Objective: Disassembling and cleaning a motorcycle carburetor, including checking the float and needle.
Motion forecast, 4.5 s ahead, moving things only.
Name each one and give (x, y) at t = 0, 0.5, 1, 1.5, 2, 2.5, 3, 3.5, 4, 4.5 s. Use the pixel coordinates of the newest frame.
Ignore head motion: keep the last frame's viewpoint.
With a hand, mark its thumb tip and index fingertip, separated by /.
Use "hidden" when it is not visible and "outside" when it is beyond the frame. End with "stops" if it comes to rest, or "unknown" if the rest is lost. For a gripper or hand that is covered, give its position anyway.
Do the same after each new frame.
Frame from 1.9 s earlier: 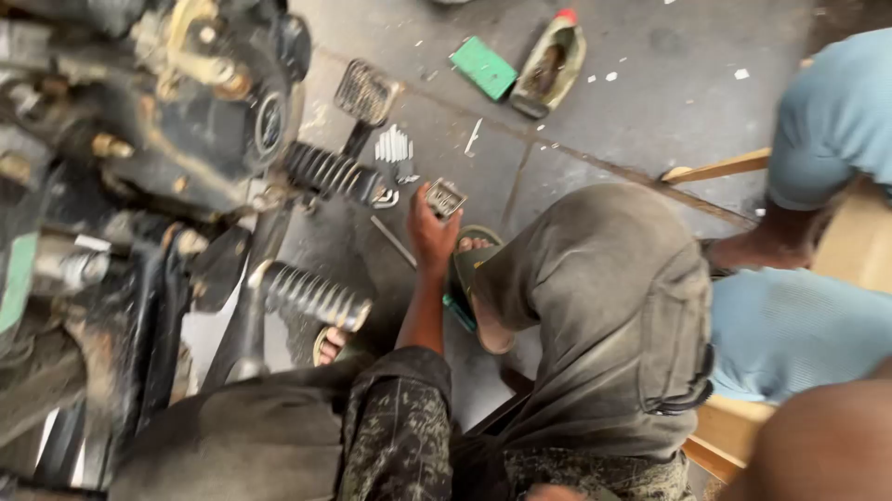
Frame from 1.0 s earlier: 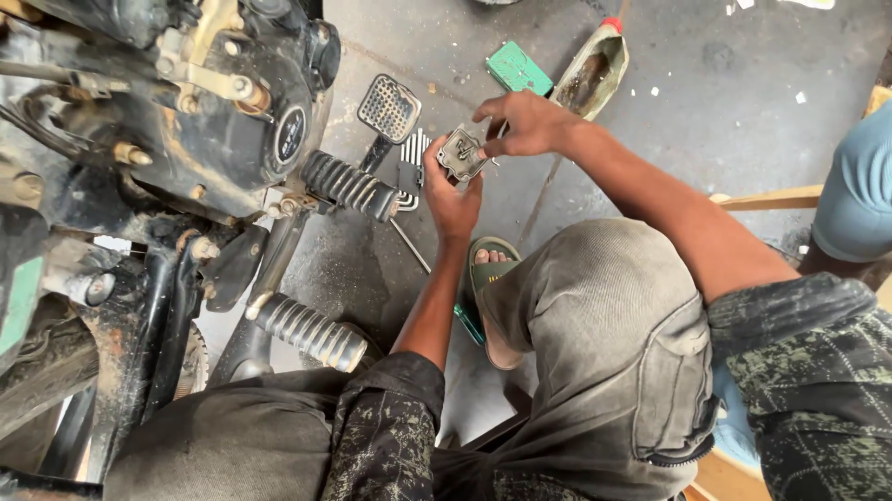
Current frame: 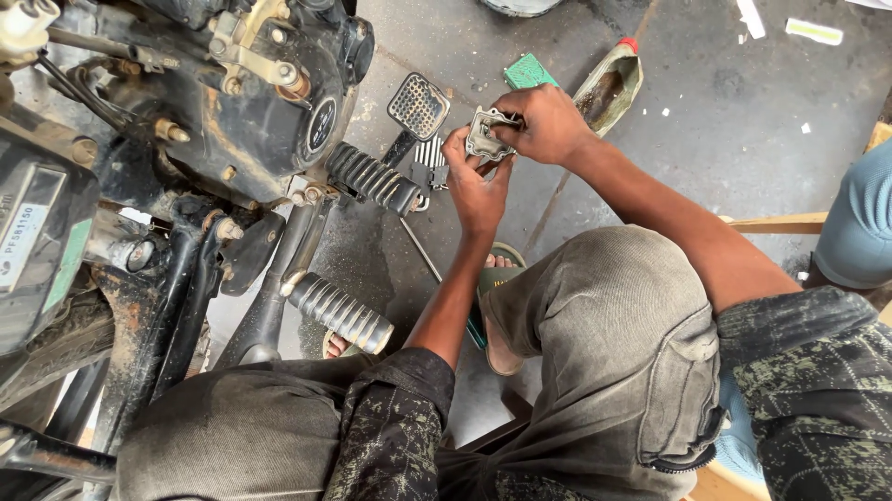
metal carburetor float bowl: (489, 135) (490, 133) (492, 134) (493, 133) (491, 133) (491, 129) (491, 135) (495, 141) (530, 157) (536, 166)
left hand: (515, 157)/(470, 126) (512, 155)/(468, 116) (517, 154)/(471, 113) (517, 154)/(469, 113) (515, 154)/(467, 111) (512, 154)/(468, 110) (511, 158)/(467, 112) (513, 160)/(466, 124) (542, 172)/(507, 134) (524, 200)/(496, 173)
right hand: (499, 133)/(496, 120) (499, 132)/(499, 117) (502, 134)/(504, 119) (505, 130)/(502, 119) (504, 132)/(500, 119) (504, 142)/(496, 118) (500, 127)/(501, 118) (500, 135)/(500, 120) (534, 158)/(537, 146) (541, 161)/(543, 152)

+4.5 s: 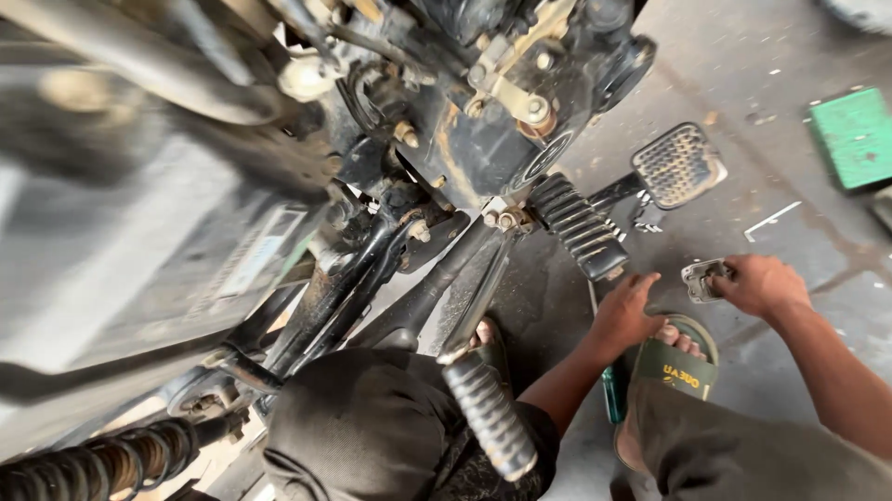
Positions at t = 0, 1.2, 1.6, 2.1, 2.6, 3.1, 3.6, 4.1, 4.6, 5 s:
metal carburetor float bowl: (705, 280) hidden (599, 287) stops
left hand: (665, 317)/(656, 272) (686, 274)/(686, 265) outside (423, 176)/(436, 174) (441, 167)/(440, 158) (473, 210)/(470, 195) (481, 207)/(478, 188) (467, 185)/(467, 163) (433, 116)/(322, 33) (430, 109)/(319, 16)
right hand: (714, 283)/(725, 272) (724, 184)/(756, 185) unknown

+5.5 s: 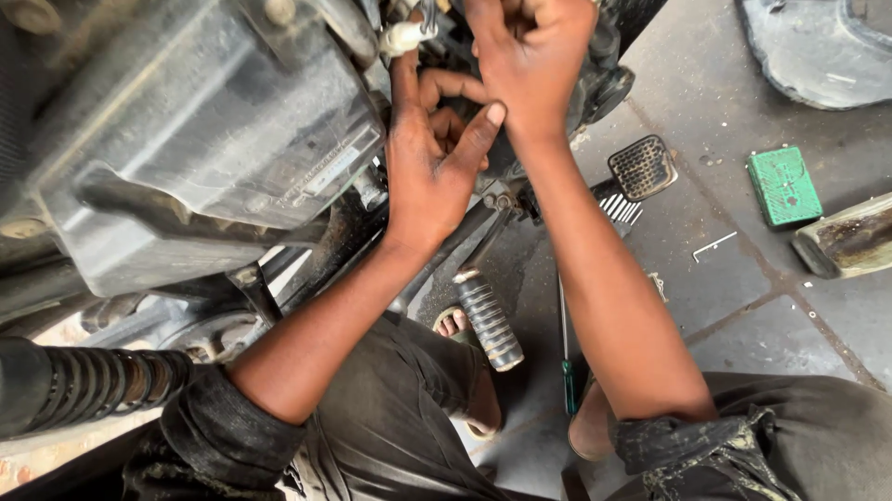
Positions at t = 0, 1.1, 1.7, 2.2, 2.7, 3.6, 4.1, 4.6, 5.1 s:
left hand: (494, 113)/(406, 23) (493, 114)/(425, 24) (479, 117)/(425, 24) (481, 120)/(424, 27) (469, 128)/(421, 40) (471, 122)/(418, 28) (484, 121)/(427, 23) (483, 122)/(428, 26) (481, 121)/(427, 14)
right hand: outside/(487, 26) (451, 6)/(459, 22) (452, 5)/(490, 60) (453, 4)/(492, 62) (446, 7)/(484, 68) (447, 4)/(483, 62) (447, 10)/(462, 50) (448, 8)/(464, 53) (446, 11)/(462, 59)

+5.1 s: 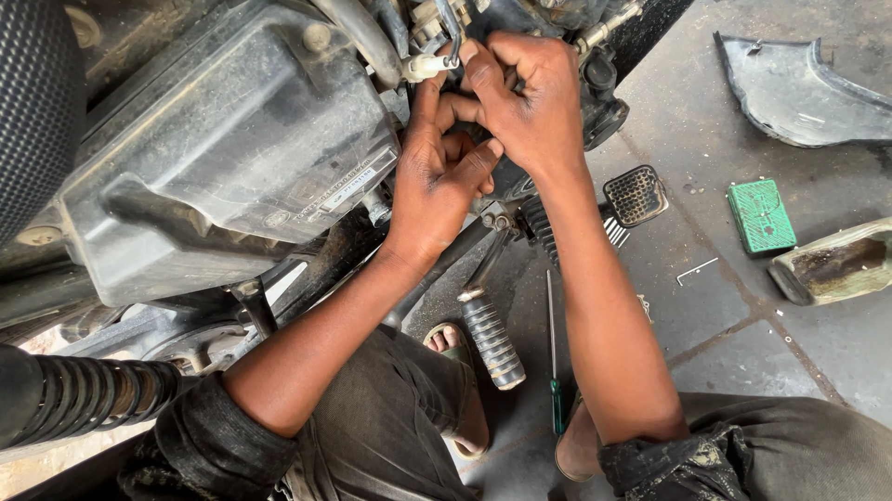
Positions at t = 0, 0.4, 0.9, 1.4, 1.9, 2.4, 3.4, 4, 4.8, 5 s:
left hand: (493, 147)/(447, 49) (482, 150)/(451, 58) (471, 148)/(446, 61) (474, 147)/(448, 59) (476, 159)/(456, 64) (482, 151)/(452, 62) (508, 145)/(472, 39) (511, 145)/(455, 48) (513, 143)/(464, 43) (508, 142)/(458, 51)
right hand: (466, 48)/(477, 90) (467, 47)/(477, 87) (472, 46)/(474, 88) (473, 42)/(473, 86) (480, 43)/(506, 84) (482, 38)/(503, 77) (509, 47)/(510, 13) (533, 32)/(524, 25) (521, 56)/(515, 29) (509, 64)/(514, 8)

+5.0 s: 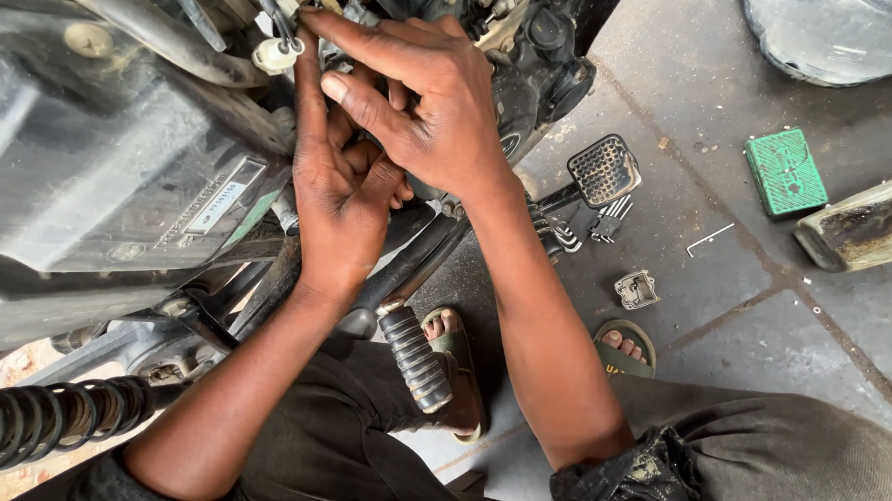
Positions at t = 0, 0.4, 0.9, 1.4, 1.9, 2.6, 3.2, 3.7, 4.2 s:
thin black rubber hose: hidden hidden (326, 39) (329, 38) hidden hidden hidden hidden (350, 53)
left hand: (388, 154)/(297, 60) (380, 156)/(295, 62) (389, 153)/(294, 67) (398, 149)/(293, 65) (405, 153)/(313, 34) (411, 160)/(335, 37) (401, 150)/(327, 42) (388, 140)/(319, 69) (384, 133)/(317, 70)
right hand: (330, 80)/(317, 14) (323, 90)/(312, 15) (352, 74)/(344, 49) (361, 74)/(351, 48) (369, 58)/outside (373, 68)/outside (356, 80)/outside (342, 101)/outside (336, 130)/(347, 25)

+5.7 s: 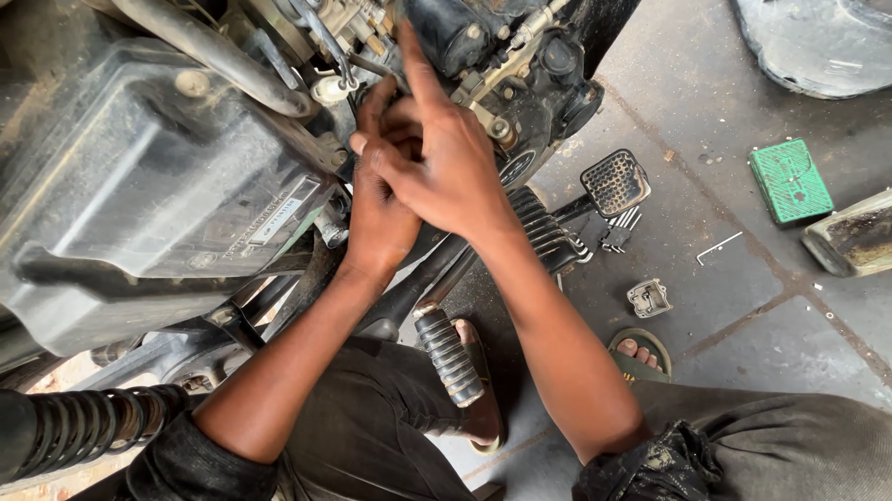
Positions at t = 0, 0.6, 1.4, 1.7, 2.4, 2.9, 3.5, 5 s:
left hand: (433, 147)/(394, 80) (422, 140)/(399, 92) (431, 152)/(402, 97) (424, 152)/(400, 98) (426, 158)/(394, 109) (412, 155)/(376, 107) (412, 155)/(375, 99) (404, 168)/(416, 151)
right hand: (367, 140)/(411, 16) (359, 138)/(400, 6) (359, 157)/(401, 28) (360, 156)/(405, 32) (345, 154)/(408, 29) (342, 146)/(370, 74) (334, 162)/(373, 56) (342, 170)/(355, 163)

